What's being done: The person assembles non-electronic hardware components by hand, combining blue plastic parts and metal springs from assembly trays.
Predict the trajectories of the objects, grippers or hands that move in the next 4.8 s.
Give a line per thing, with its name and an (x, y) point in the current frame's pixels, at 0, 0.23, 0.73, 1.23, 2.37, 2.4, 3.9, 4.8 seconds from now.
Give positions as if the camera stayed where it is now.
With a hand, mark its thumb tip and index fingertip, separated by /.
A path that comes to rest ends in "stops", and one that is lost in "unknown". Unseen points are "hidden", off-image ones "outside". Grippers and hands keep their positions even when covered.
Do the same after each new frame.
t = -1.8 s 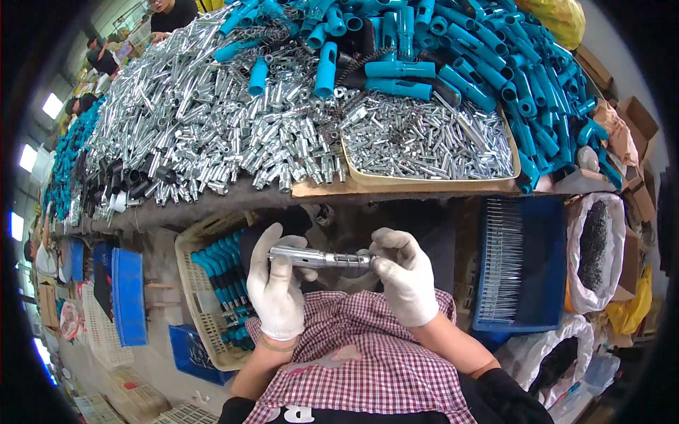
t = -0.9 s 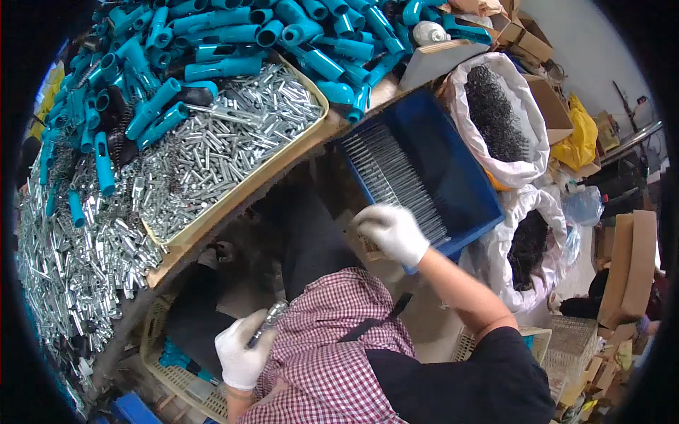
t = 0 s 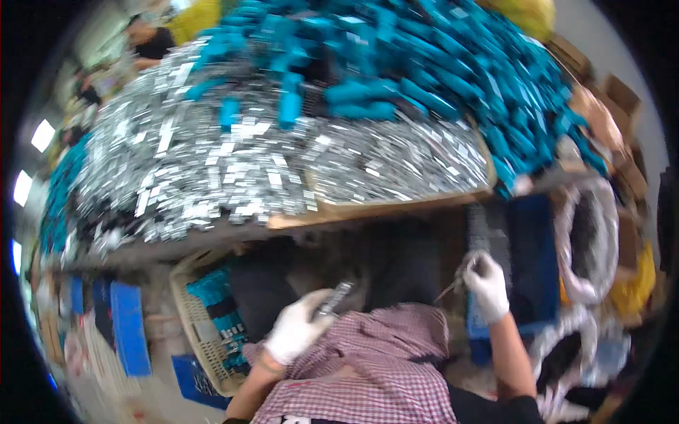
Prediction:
slotted silver metal tube: (331, 301) (321, 290) (283, 281) (277, 287) (308, 323) (309, 324) (325, 326) (313, 305)
thin metal plunger rod: (454, 284) (362, 285) (313, 301) (306, 313) (356, 298) (354, 299) hidden hidden
left hand: (334, 318)/(329, 294) (327, 309)/(315, 277) (289, 300)/(276, 273) (282, 305)/(272, 280) (308, 335)/(303, 312) (309, 335)/(306, 312) (331, 335)/(327, 314) (315, 318)/(309, 297)
right hand: (464, 274)/(464, 265) (378, 284)/(377, 272) (322, 308)/(316, 296) (321, 320)/(315, 307) (364, 301)/(364, 286) (361, 303)/(361, 288) (354, 302)/(318, 296) (378, 96)/(377, 87)

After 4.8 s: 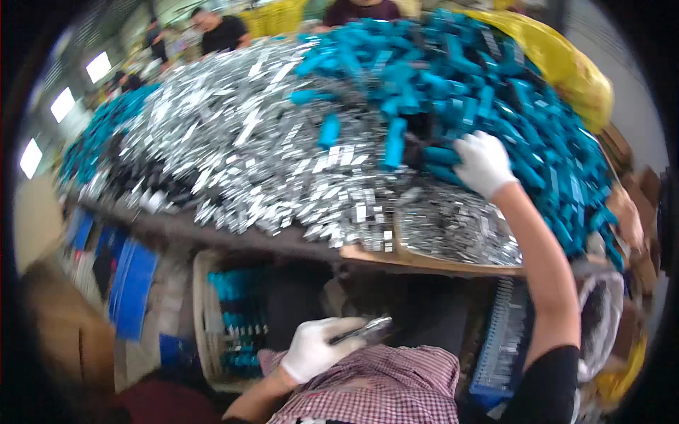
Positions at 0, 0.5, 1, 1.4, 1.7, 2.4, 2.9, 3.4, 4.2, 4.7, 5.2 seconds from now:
slotted silver metal tube: (363, 330) (338, 322) (347, 351) (347, 364) (349, 369) (382, 338) (378, 331) (376, 335) (372, 341) hidden hidden
teal plastic handle sleeve: (448, 158) (415, 301) (394, 344) (387, 356) (392, 359) (386, 338) (379, 332) (358, 346) (371, 344) (360, 349) (346, 347)
small metal pin: hidden hidden hidden hidden hidden (460, 247) hidden hidden (385, 334) (361, 333) hidden
left hand: (362, 342)/(361, 322) (341, 335)/(335, 314) (362, 368)/(363, 338) (368, 375)/(374, 346) (372, 379)/(378, 351) (380, 358)/(380, 329) (373, 350)/(370, 324) (361, 351)/(360, 333) (365, 359)/(360, 334) (367, 371)/(363, 342) (356, 360)/(356, 336)
right hand: (461, 164)/(462, 155) (432, 300)/(432, 283) (405, 358)/(399, 331) (391, 363)/(383, 331) (396, 365)/(389, 332) (458, 253)/(460, 246) (419, 311)/(418, 303) (377, 346)/(381, 338) (394, 332)/(392, 323) (370, 338)/(365, 329) (369, 347)/(367, 341)

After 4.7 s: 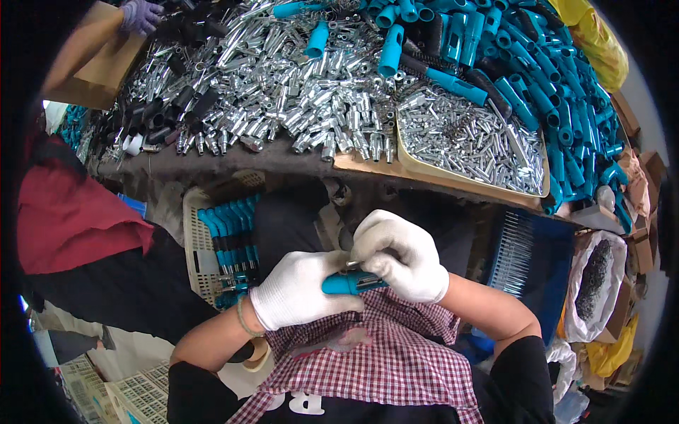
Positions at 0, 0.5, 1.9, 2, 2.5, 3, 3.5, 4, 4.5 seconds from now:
slotted silver metal tube: hidden hidden (180, 160) (169, 155) (169, 97) (180, 72) (193, 65) (189, 69) (190, 72)
teal plastic handle sleeve: (352, 283) (337, 280) (213, 173) (196, 169) (192, 117) (196, 100) (203, 96) (199, 100) (200, 103)
left hand: (362, 310)/(356, 273) (349, 296)/(348, 266) (137, 128)/(122, 136) (134, 119)/(121, 129) (139, 90)/(141, 93) (164, 51)/(158, 59) (170, 36)/(156, 47) (154, 49)/(146, 62) (154, 44)/(146, 58)
right hand: (364, 269)/(358, 257) (364, 279)/(361, 273) (214, 177)/(220, 188) (199, 170)/(203, 182) (190, 120)/(192, 130) (194, 106)/(197, 121) (200, 106)/(201, 111) (199, 108)/(202, 113) (199, 109)/(202, 130)

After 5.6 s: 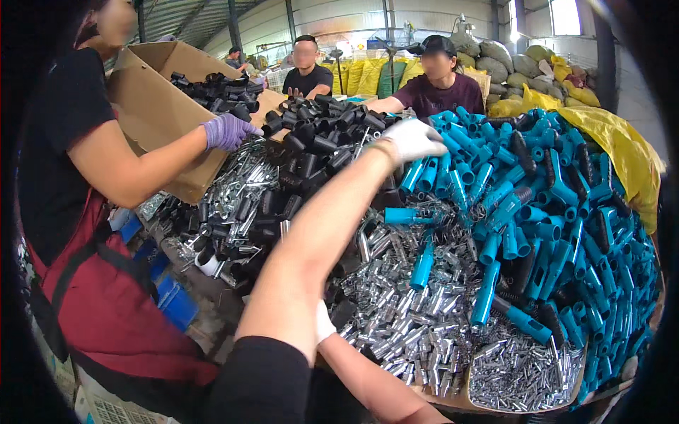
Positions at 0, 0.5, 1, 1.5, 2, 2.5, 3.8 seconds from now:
left hand: (430, 150)/(427, 140) (266, 154)/(265, 158) (252, 169)/(258, 172) (245, 169)/(244, 166) (236, 171)/(235, 171) (226, 177)/(229, 176) (234, 156)/(239, 159)

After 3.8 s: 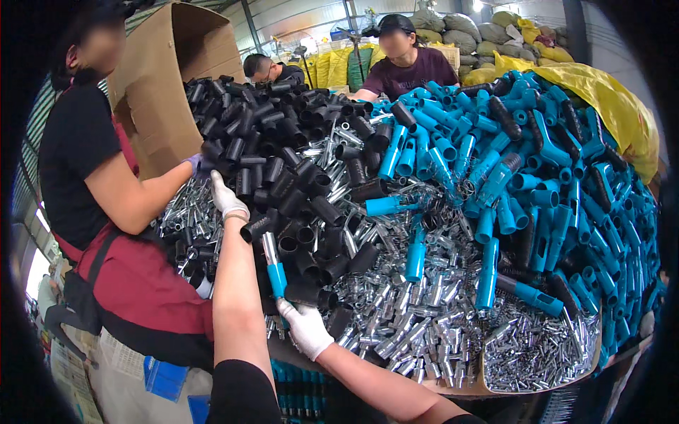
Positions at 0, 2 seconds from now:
left hand: (211, 171)/(217, 173) (374, 80)/(360, 87)

